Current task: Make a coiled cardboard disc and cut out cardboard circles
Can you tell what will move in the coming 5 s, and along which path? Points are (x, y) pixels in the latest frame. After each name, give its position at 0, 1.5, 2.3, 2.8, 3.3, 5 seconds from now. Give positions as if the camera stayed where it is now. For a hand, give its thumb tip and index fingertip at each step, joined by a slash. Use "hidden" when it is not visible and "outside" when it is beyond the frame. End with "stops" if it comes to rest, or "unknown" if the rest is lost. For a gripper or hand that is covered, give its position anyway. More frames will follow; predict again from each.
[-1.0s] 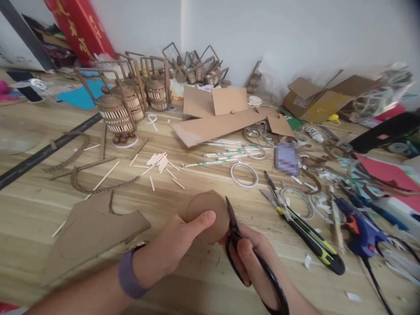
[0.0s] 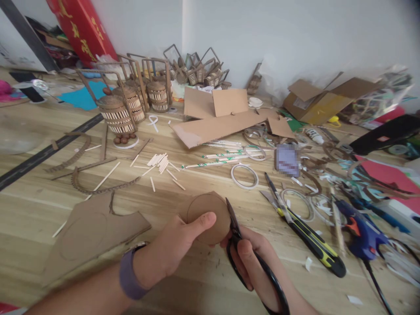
left hand: (215, 212)/(222, 216) (217, 212)/(220, 209) (218, 212)/(220, 205) (216, 212)/(218, 204) (215, 213)/(218, 202) (216, 215)/(218, 206)

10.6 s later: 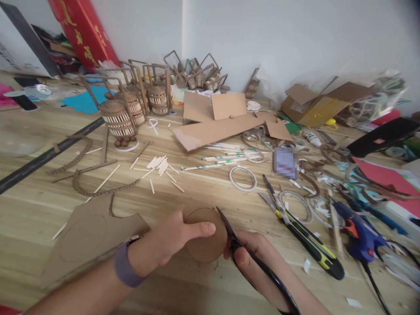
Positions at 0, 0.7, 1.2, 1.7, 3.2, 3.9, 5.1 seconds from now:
small round cardboard piece: (205, 233) (204, 234) (204, 235) (202, 225) (202, 228) stops
left hand: (218, 226)/(219, 208) (218, 225)/(219, 211) (218, 227)/(217, 213) (216, 213)/(213, 205) (217, 219)/(213, 203) (217, 219)/(212, 204) (216, 223)/(212, 208)
right hand: (235, 250)/(230, 264) (235, 252)/(234, 266) (233, 252)/(235, 268) (224, 252)/(227, 260) (231, 252)/(226, 263) (229, 251)/(227, 264) (232, 260)/(225, 266)

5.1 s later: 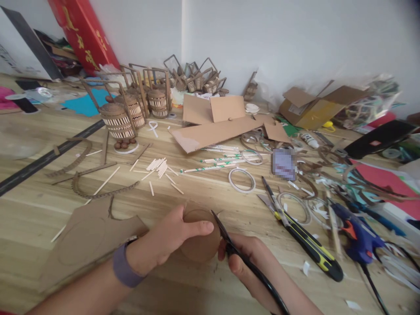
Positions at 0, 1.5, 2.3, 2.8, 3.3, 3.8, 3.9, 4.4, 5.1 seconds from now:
right hand: (230, 261)/(224, 268) (231, 263)/(222, 266) (227, 260)/(228, 271) (228, 251)/(227, 260) (227, 261)/(221, 262) (228, 260)/(224, 265) (227, 259)/(225, 265) (226, 254)/(229, 266) (232, 264)/(221, 265)

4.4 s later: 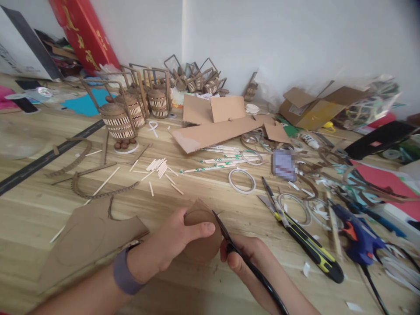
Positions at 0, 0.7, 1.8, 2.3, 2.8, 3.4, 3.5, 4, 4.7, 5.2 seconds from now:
small round cardboard piece: (201, 231) (199, 233) (200, 233) (199, 233) (199, 234) (203, 221) (201, 223) (200, 227) stops
left hand: (217, 225)/(215, 213) (216, 226)/(212, 213) (216, 228)/(209, 214) (215, 230)/(207, 214) (215, 229)/(206, 213) (216, 216)/(219, 210) (215, 215)/(219, 209) (214, 217)/(213, 211) stops
right hand: (226, 256)/(229, 268) (232, 266)/(221, 267) (230, 260)/(227, 270) (227, 260)/(229, 271) (226, 260)/(232, 271) (225, 248)/(229, 261) (223, 251)/(229, 263) (224, 254)/(221, 264) (225, 252)/(223, 266) (225, 253)/(226, 268)

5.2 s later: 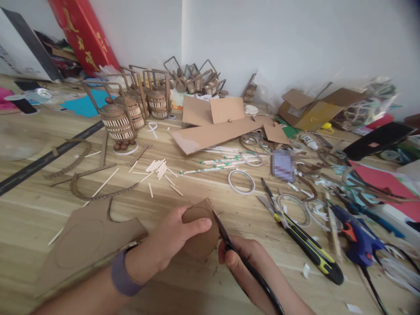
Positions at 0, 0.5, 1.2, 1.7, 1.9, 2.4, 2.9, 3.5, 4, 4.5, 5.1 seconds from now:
small round cardboard piece: (199, 228) (199, 229) (201, 231) (202, 232) (202, 232) (201, 233) (201, 234) (201, 234) (202, 237) stops
left hand: (214, 221)/(213, 212) (215, 220)/(214, 213) (216, 223)/(216, 214) (216, 224)/(215, 216) (217, 225)/(216, 216) (216, 224)/(215, 215) (217, 225)/(216, 217) (217, 227)/(216, 219) (217, 228)/(217, 220) (218, 232)/(218, 221) (218, 231)/(219, 220)
right hand: (224, 254)/(225, 270) (223, 255)/(229, 271) (227, 260)/(224, 266) (226, 256)/(225, 268) (226, 257)/(227, 269) (225, 259)/(230, 275) (224, 260)/(234, 272) (221, 261)/(234, 273) (229, 268)/(222, 268) (229, 265)/(226, 269) (232, 271)/(223, 270)

